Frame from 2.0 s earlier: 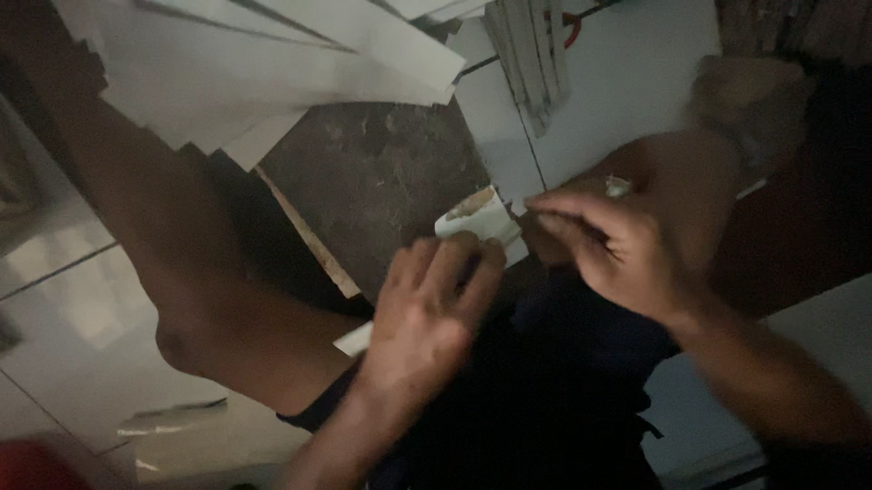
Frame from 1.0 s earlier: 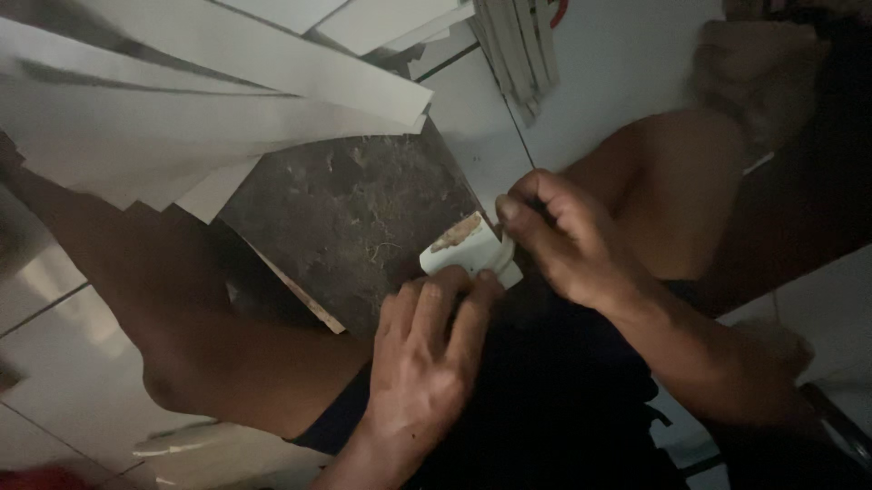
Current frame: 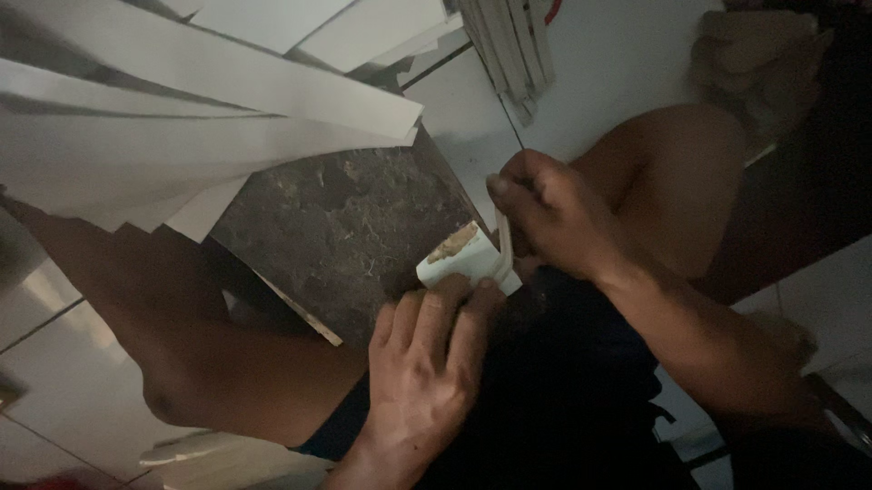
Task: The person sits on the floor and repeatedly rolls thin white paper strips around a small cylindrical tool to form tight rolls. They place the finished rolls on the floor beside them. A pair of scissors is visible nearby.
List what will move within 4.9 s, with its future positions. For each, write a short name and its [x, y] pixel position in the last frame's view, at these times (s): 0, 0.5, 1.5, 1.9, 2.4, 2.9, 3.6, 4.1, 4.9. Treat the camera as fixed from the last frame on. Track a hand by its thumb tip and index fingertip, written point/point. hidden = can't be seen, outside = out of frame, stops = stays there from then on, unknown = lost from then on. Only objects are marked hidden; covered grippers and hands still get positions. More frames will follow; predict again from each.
white paper strip: [504, 255] [504, 250] [503, 247] [501, 242] [503, 242] [503, 245] [597, 239] [581, 459] outside
left hand: [478, 313]/[483, 285] [480, 306]/[485, 284] [491, 306]/[487, 288] [491, 312]/[496, 289] [492, 322]/[499, 291] [497, 324]/[505, 293] [497, 369]/[511, 339] [449, 456]/[428, 373] outside/[448, 459]
right hand: [493, 183]/[500, 198] [488, 176]/[493, 187] [475, 166]/[488, 182] [472, 159]/[482, 173] [470, 157]/[483, 173] [468, 150]/[480, 163] [695, 131]/[690, 141] [769, 469]/[776, 450] outside

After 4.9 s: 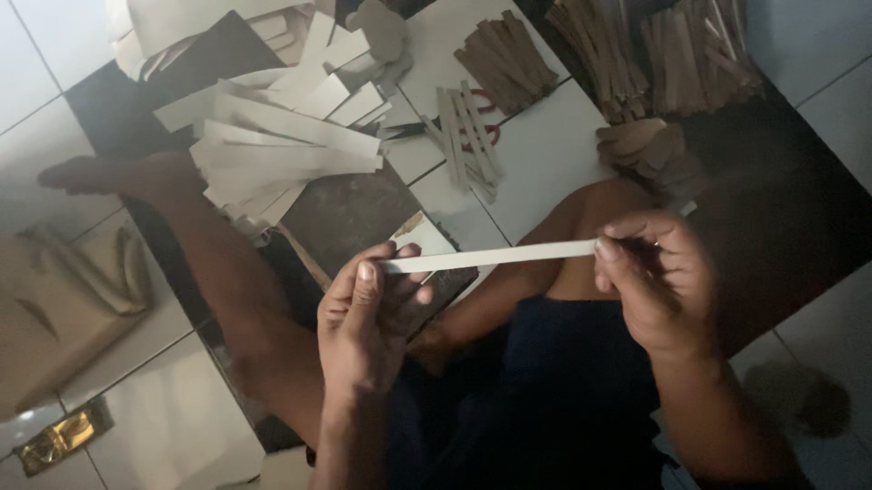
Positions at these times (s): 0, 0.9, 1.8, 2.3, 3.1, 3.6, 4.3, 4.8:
white paper strip: [488, 256] [481, 134] hidden hidden hidden hidden hidden hidden
red-handled scissors: [443, 127] [443, 127] [443, 127] [443, 127] [443, 127] [443, 127] [443, 127] [440, 109]
bunch of folded white paper strips: [466, 139] [466, 139] [463, 136] [456, 166] [463, 136] [459, 129] [472, 144] [473, 160]
left hand: [363, 268]/[390, 250] [385, 263]/[389, 251] [406, 278]/[412, 274] [402, 271]/[412, 263] [390, 276]/[398, 267] [401, 271]/[406, 262] [405, 279]/[407, 266] [399, 291]/[403, 290]
right hand: [608, 250]/[611, 236] [510, 179]/[510, 173] [456, 179]/[480, 137] [481, 208]/[477, 178] [476, 165]/[481, 148] [482, 166]/[486, 138] [511, 153]/[514, 139] [478, 118]/[472, 109]

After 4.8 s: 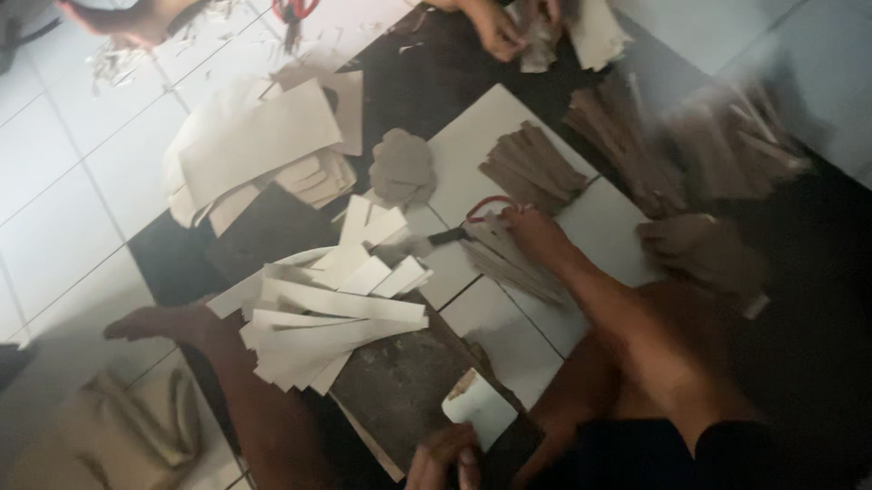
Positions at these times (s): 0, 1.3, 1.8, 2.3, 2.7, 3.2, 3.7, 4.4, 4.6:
red-handled scissors: [474, 225] [444, 213] [444, 213] [444, 213] [444, 212] [467, 200] [472, 308] [471, 300] [473, 301]
bunch of folded white paper strips: [511, 263] [508, 254] [499, 252] [529, 262] stops
left hand: [461, 431]/[464, 429] [456, 435]/[462, 430] [461, 441]/[466, 435] [469, 436]/[474, 428] [474, 430]/[480, 428] [473, 430]/[479, 424] [473, 436]/[478, 431] [495, 440]/[496, 427] [451, 468]/[453, 455]
right hand: [511, 224]/[503, 215] [543, 265]/[552, 259] [506, 254]/[502, 214] [479, 250]/[491, 235] [459, 246]/[457, 205] [483, 209]/[490, 188] [476, 321]/[497, 307] [474, 318]/[474, 297] [475, 315]/[472, 287]

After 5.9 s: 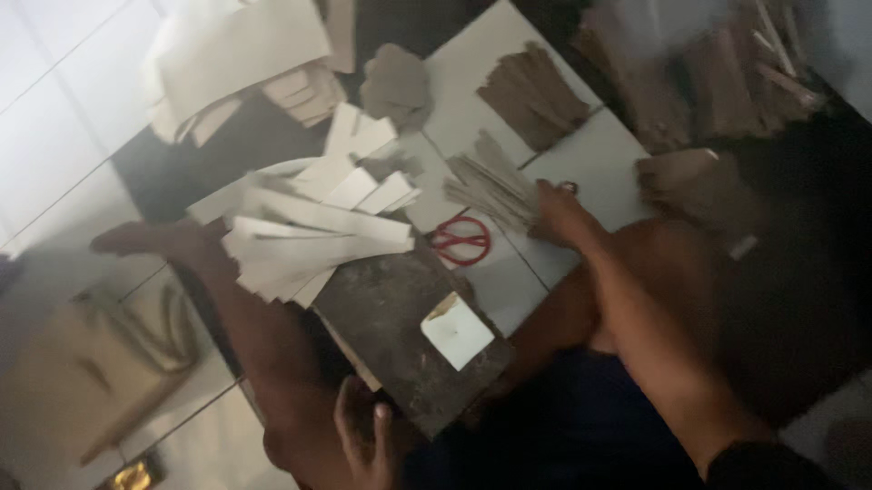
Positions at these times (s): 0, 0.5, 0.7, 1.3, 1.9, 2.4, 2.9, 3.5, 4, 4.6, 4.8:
white paper strip: hidden [344, 270] [354, 262] [401, 348] [385, 372] [376, 372] [418, 365] [458, 317] [466, 309] [473, 300] [475, 296]
bunch of folded white paper strips: [496, 188] [474, 197] stops
left hand: [378, 405]/[352, 380] [344, 276]/[345, 221] [345, 258]/[348, 220] [414, 377]/[414, 338] [438, 347]/[429, 319] [432, 355]/[429, 327] [441, 341]/[441, 314] [452, 344]/[445, 322] [455, 340]/[447, 324] [456, 345]/[453, 324] [455, 348]/[453, 326]
right hand: [532, 229]/[540, 197] [537, 251]/[540, 228] [548, 258]/[551, 238] [505, 285]/[493, 270] [471, 314]/[449, 305] [460, 314]/[447, 312] [459, 300]/[464, 305] [461, 286]/[465, 299] [466, 274]/[472, 285] [473, 253]/[481, 264] [476, 246]/[488, 258]

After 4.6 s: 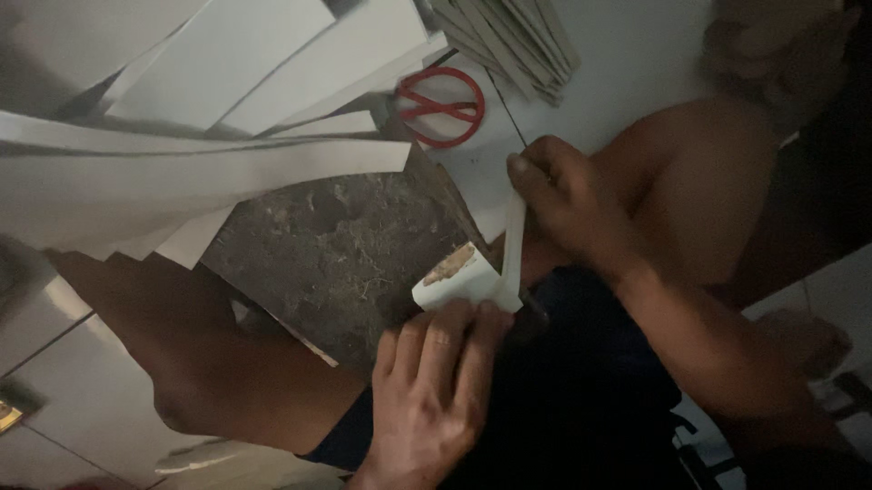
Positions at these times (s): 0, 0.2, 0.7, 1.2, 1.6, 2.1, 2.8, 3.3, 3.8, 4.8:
white paper strip: [512, 252] [515, 243] [514, 232] [573, 181] [475, 369] [407, 382] [383, 373] [391, 372] [465, 331] [502, 307]
left hand: [492, 335]/[491, 304] [489, 337]/[491, 307] [495, 329]/[500, 301] [474, 352]/[501, 300] [478, 369]/[476, 307] [472, 384]/[457, 344] [452, 368]/[464, 344] [455, 371]/[468, 341] [472, 360]/[480, 328] [473, 366]/[481, 334]
right hand: [514, 163]/[514, 176] [518, 150]/[523, 165] [516, 135]/[522, 151] [689, 102]/[677, 110] outside [527, 327]/[508, 312] [522, 316]/[501, 307] [524, 308]/[494, 302] [498, 278]/[496, 287] [503, 248]/[504, 258]

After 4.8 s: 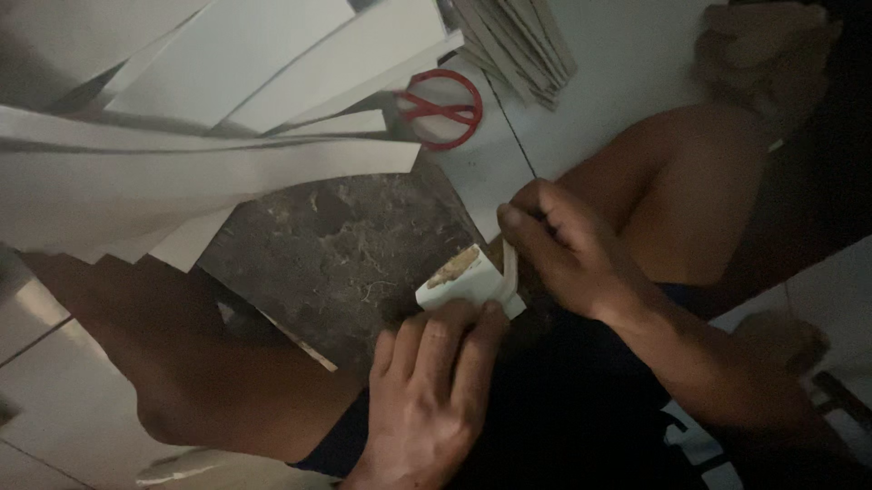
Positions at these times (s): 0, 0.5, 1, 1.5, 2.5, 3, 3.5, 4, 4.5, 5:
white paper strip: [508, 279] [506, 269] [505, 256] [506, 258] [504, 249] [540, 216] outside [610, 23] hidden hidden
left hand: [479, 339]/[489, 304] [486, 335]/[491, 304] [484, 336]/[491, 307] [487, 352]/[499, 312] [494, 341]/[491, 322] [466, 342]/[472, 319] [519, 353]/[533, 318] [517, 379]/[531, 342] [269, 309]/[262, 222] [250, 404]/[265, 332]
right hand: [509, 219]/[509, 232] [501, 198]/[504, 219] [495, 182]/[497, 201] [489, 169]/[498, 183] [508, 169]/[511, 193] [624, 105]/[603, 126] [726, 48]/[716, 35] [639, 99]/[639, 99] [634, 139]/[622, 127] [624, 149]/[617, 141]

